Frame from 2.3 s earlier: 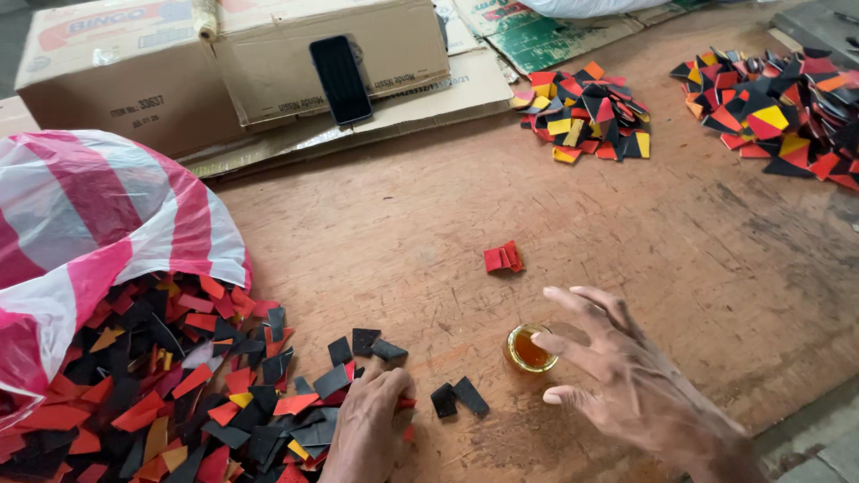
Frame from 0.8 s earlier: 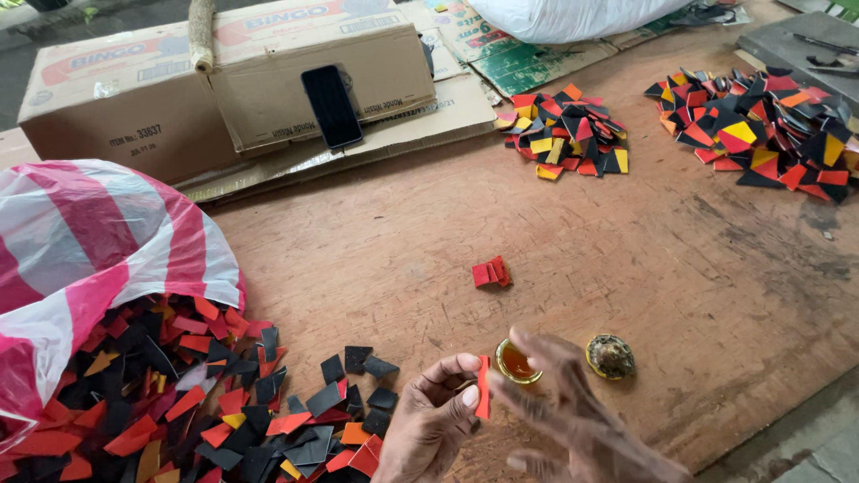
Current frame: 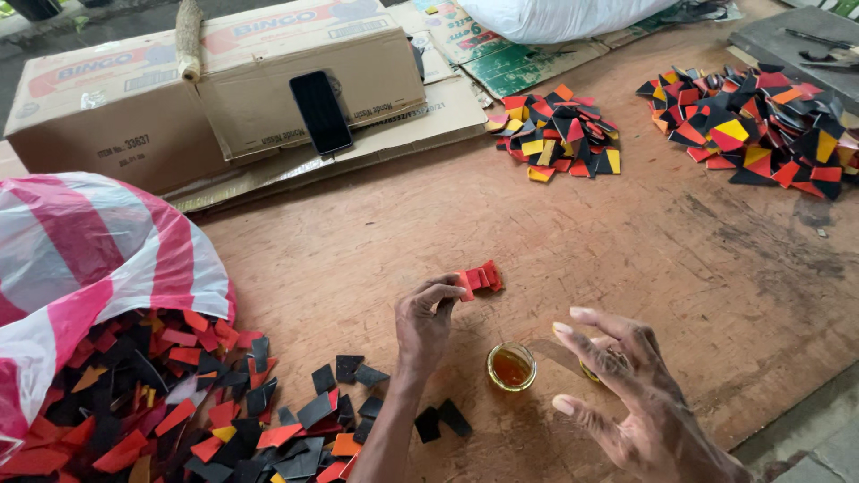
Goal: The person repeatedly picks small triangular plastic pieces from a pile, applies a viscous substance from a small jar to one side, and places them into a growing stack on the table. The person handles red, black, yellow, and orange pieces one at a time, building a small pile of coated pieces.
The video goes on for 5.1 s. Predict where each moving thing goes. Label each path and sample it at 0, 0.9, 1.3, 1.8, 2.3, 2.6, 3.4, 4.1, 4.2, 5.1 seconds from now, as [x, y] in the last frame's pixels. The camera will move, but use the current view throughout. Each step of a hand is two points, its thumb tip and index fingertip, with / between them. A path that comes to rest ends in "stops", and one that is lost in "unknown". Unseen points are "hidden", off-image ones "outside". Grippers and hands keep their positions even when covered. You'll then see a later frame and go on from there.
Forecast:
small glass jar of amber glue: [510, 368] [519, 355] [522, 352] [533, 362] stops
orange plastic piece: hidden [345, 449] [345, 449] [345, 449] [459, 446] [481, 417] [447, 405] [467, 361] [475, 378] [469, 382]
red triangular plastic piece: hidden hidden [228, 458] [310, 397] [377, 332] stops
bunch of black and red plastic pieces: [322, 423] [310, 445] [337, 450] [363, 450] [391, 437] stops
left hand: [456, 293]/[463, 287] [330, 371]/[327, 366] [364, 418]/[348, 395] [392, 420]/[351, 386] [456, 448]/[453, 426] [456, 425]/[463, 393] [437, 395]/[431, 386] [454, 356]/[458, 342] [460, 369]/[467, 352] [461, 366]/[468, 353]
right hand: [559, 404]/[560, 329] [514, 379]/[534, 293] [524, 396]/[541, 287] [522, 380]/[544, 298] [551, 419]/[534, 346] [547, 406]/[529, 363] [589, 397]/[591, 334] [518, 454]/[504, 374] [509, 461]/[496, 374] [497, 466]/[481, 414]

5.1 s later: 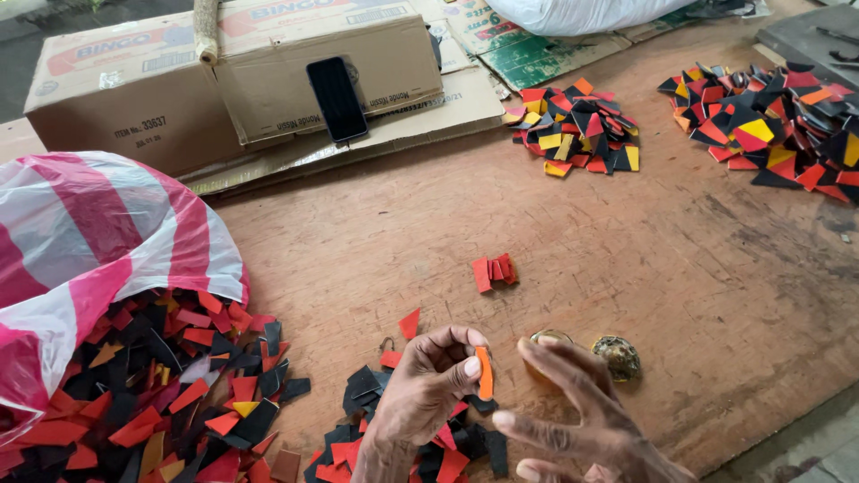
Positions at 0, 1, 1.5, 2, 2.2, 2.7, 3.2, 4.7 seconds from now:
orange plastic piece: [485, 373] [476, 267] stops
red triangular plastic piece: [409, 323] [409, 323] [423, 327] [436, 331] [453, 346] [505, 412] [501, 412] [476, 405]
left hand: [477, 357]/[484, 344] [469, 280]/[475, 274] [425, 280]/[432, 268] [434, 323]/[428, 322] [454, 336]/[451, 335] [509, 389]/[497, 372] [501, 387]/[490, 381] [465, 370]/[466, 351]
right hand: [512, 457]/[500, 404] [585, 413]/[568, 358] [585, 407]/[574, 351] [549, 416]/[543, 346] [532, 405]/[536, 332] [526, 390]/[521, 323] [535, 396]/[546, 329] [529, 424]/[509, 378]

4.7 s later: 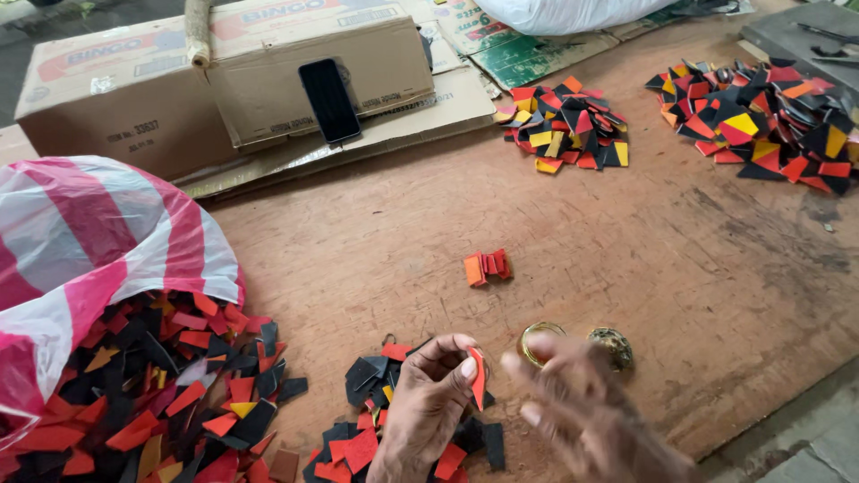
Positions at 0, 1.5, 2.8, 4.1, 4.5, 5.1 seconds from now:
red triangular plastic piece: [478, 377] [478, 375] [476, 270] [468, 274] stops
red rectangular plastic piece: [396, 352] [396, 352] [396, 352] hidden [402, 367] [466, 375]
left hand: [466, 363]/[467, 346] [472, 366]/[472, 344] [466, 283]/[470, 277] [387, 361]/[396, 348] [389, 355]/[422, 357] [455, 376]/[456, 355]
right hand: [529, 416]/[510, 370] [509, 433]/[488, 369] [588, 371]/[584, 317] [545, 396]/[535, 345] [559, 394]/[551, 355] [510, 454]/[493, 372]

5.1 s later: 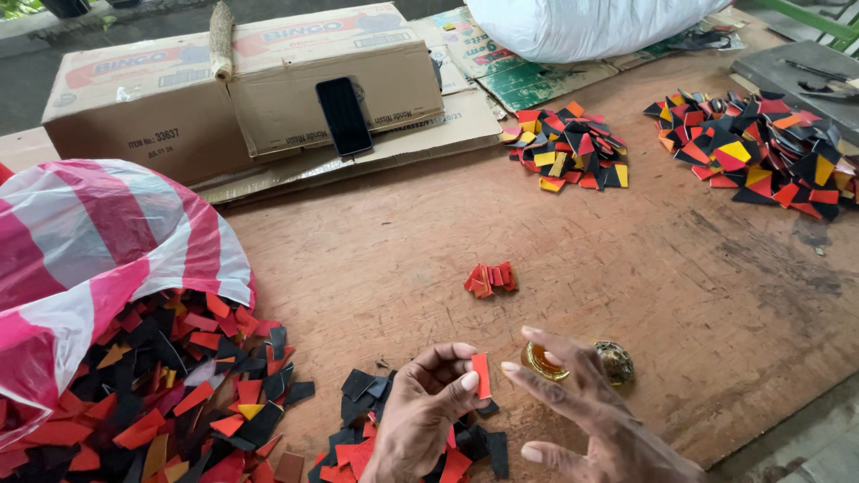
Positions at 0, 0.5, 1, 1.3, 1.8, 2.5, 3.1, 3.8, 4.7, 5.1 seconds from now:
red rectangular plastic piece: [481, 374] [488, 378] [488, 375] [453, 302] [469, 261] [459, 263] [474, 272] [484, 269] [484, 279] [484, 279]
left hand: [470, 375]/[470, 355] [477, 376]/[479, 358] [477, 377]/[482, 356] [448, 313]/[447, 306] [468, 268]/[467, 260] [460, 280]/[461, 269] [475, 291]/[475, 279] [487, 282]/[484, 276] [467, 291]/[469, 280] [472, 418]/[471, 388]
right hand: [525, 450]/[510, 369] [519, 433]/[501, 372] [523, 385]/[511, 321] [564, 378]/[557, 314] [571, 319]/[582, 257] [475, 275]/[463, 224] [482, 287]/[476, 217] [525, 296]/[521, 224] [593, 331]/[588, 278] [587, 400]/[570, 347]

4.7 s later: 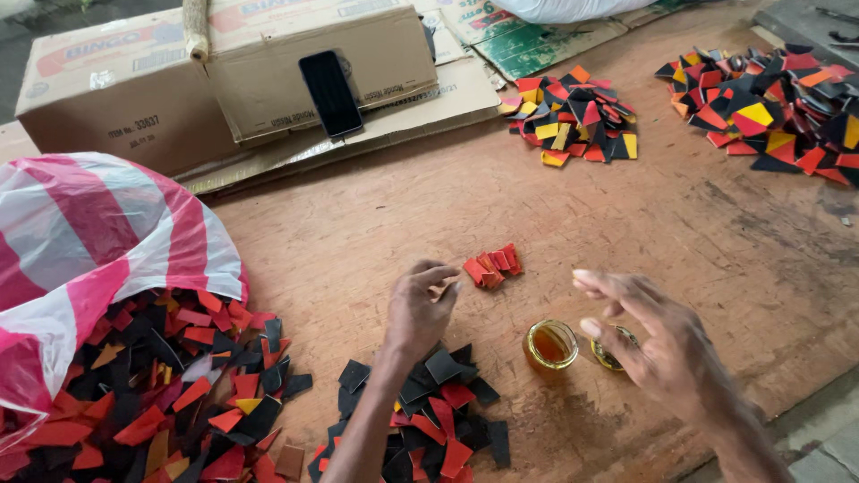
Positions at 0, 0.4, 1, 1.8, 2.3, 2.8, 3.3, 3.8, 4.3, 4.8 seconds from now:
crimson four-sided plastic piece: [456, 394] [455, 394] [459, 370] [473, 374] [487, 372] [495, 388] [493, 387] [451, 276] [475, 270] [466, 273]
left hand: [457, 286]/[460, 274] [462, 418]/[462, 387] [463, 381]/[466, 364] [474, 380]/[470, 358] [480, 376]/[483, 356] [486, 385]/[493, 370] [486, 384]/[494, 366] [455, 283]/[452, 282] [473, 287]/[471, 280] [456, 423]/[451, 390]
right hand: [586, 331]/[581, 274] [580, 401]/[563, 346] [565, 392]/[545, 345] [594, 381]/[603, 321] [535, 459]/[519, 378] [517, 427]/[505, 360] [511, 417]/[498, 362] [564, 404]/[548, 366] [579, 392]/[569, 352] [563, 390]/[549, 344]

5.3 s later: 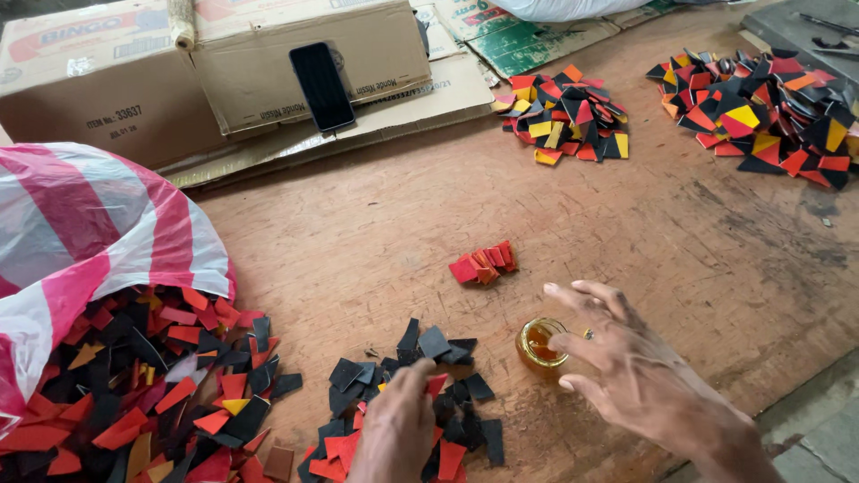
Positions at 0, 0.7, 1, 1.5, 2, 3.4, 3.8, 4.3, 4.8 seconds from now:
long crimson plastic piece: [436, 385] [490, 390] [482, 385] [481, 387] [461, 287] [460, 274] stops
red tapered plastic piece: [425, 429] [425, 429] [425, 429] [425, 429] [425, 429] [437, 399] [458, 384] [480, 370] [502, 386]
left hand: [423, 403]/[433, 369] [486, 397]/[482, 365] [478, 393]/[476, 360] [475, 396]/[478, 361] [457, 300]/[460, 287] [432, 383]/[432, 382] [457, 385]/[448, 360] [477, 377]/[469, 362] [488, 382]/[485, 369]
right hand: [561, 388]/[553, 353] [515, 459]/[504, 364] [513, 464]/[491, 415] [513, 417]/[493, 369] [569, 378]/[566, 320] [557, 386]/[536, 339] [580, 380]/[587, 337] [523, 438]/[523, 354] [510, 455]/[505, 358]

